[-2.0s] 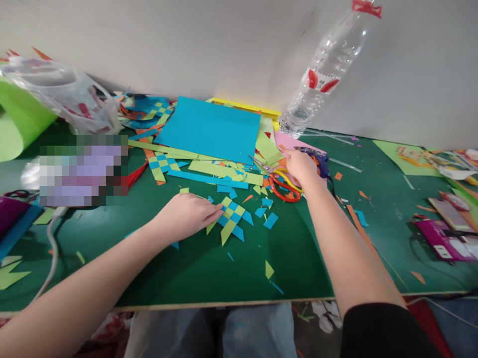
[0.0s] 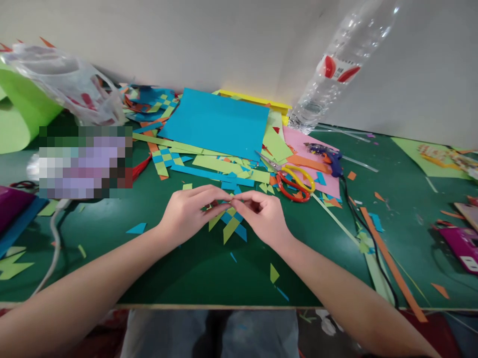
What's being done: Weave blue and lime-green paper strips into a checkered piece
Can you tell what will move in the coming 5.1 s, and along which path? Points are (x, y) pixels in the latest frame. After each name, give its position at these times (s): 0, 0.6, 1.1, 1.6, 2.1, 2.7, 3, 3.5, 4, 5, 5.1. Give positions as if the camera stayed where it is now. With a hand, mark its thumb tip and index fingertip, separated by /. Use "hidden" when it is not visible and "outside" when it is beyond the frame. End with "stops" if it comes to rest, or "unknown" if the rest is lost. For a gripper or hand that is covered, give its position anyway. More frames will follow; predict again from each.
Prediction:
left hand: (229, 203)/(229, 202) (228, 206)/(229, 207) (228, 206)/(230, 207) (228, 205)/(230, 206) (228, 206)/(232, 208) (229, 206)/(230, 208) (229, 206)/(232, 206) (232, 202)/(229, 207) (234, 204)/(232, 212) stops
right hand: (230, 201)/(229, 204) (234, 207)/(231, 211) (234, 208)/(233, 211) (234, 207)/(232, 210) (235, 209)/(234, 212) (235, 209)/(234, 212) (235, 208)/(234, 211) (237, 206)/(236, 205) (237, 207)/(234, 210) stops

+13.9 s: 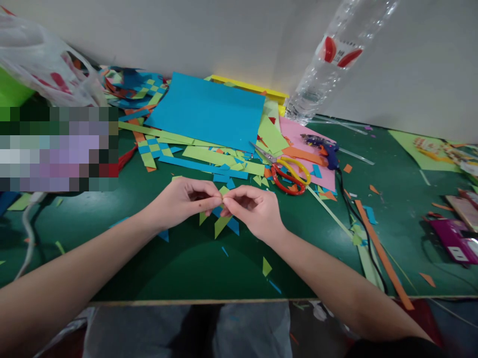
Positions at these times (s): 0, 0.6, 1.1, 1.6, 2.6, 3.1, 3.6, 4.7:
left hand: (224, 201)/(219, 209) (226, 200)/(221, 207) (226, 198)/(219, 207) (225, 199)/(220, 206) (217, 187)/(212, 195) (215, 192)/(214, 194) (213, 191)/(212, 193) (211, 194)/(210, 196)
right hand: (220, 204)/(223, 202) (222, 203)/(224, 199) (223, 203)/(225, 198) (225, 200)/(224, 198) (238, 189)/(234, 192) (245, 184)/(240, 190) (222, 208)/(225, 196) (218, 216)/(218, 194)

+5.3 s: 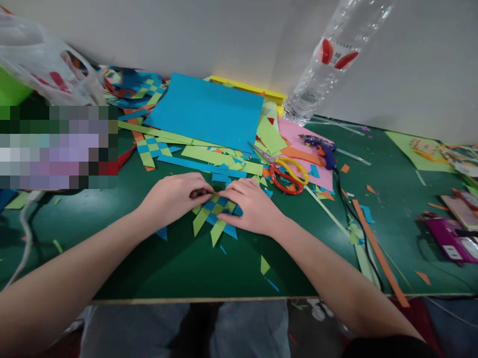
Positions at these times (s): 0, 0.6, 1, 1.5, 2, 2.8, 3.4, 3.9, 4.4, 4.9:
left hand: (211, 192)/(210, 195) (209, 194)/(211, 197) (210, 193)/(212, 199) (209, 193)/(212, 197) (212, 196)/(212, 199) (216, 197)/(215, 190) (218, 220)/(222, 186) (216, 222)/(215, 193) (218, 216)/(217, 182) (213, 191)/(212, 188)
right hand: (217, 216)/(217, 196) (216, 216)/(218, 199) (217, 217)/(218, 198) (216, 216)/(218, 199) (216, 217)/(219, 198) (215, 216)/(220, 198) (227, 193)/(239, 203) (231, 189)/(242, 202) (233, 187)/(243, 201) (235, 187)/(243, 200)

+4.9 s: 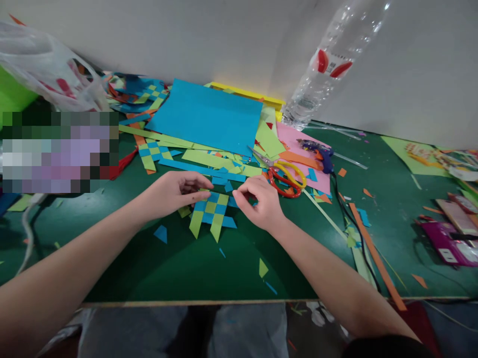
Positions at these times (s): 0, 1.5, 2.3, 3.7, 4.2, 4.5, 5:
blue and lime-green woven paper piece: (208, 208) (154, 153) (145, 151) stops
left hand: (213, 194)/(211, 191) (163, 152)/(148, 137) (206, 181)/(208, 167) (220, 156)/(228, 151) (212, 146)/(218, 143) (212, 149)/(216, 152) (221, 156)/(225, 153)
right hand: (234, 191)/(242, 203) (234, 192)/(242, 204) (238, 183)/(239, 174) (238, 183)/(235, 184) (239, 184)/(235, 186) (238, 185)/(235, 187) (237, 187)/(234, 190)

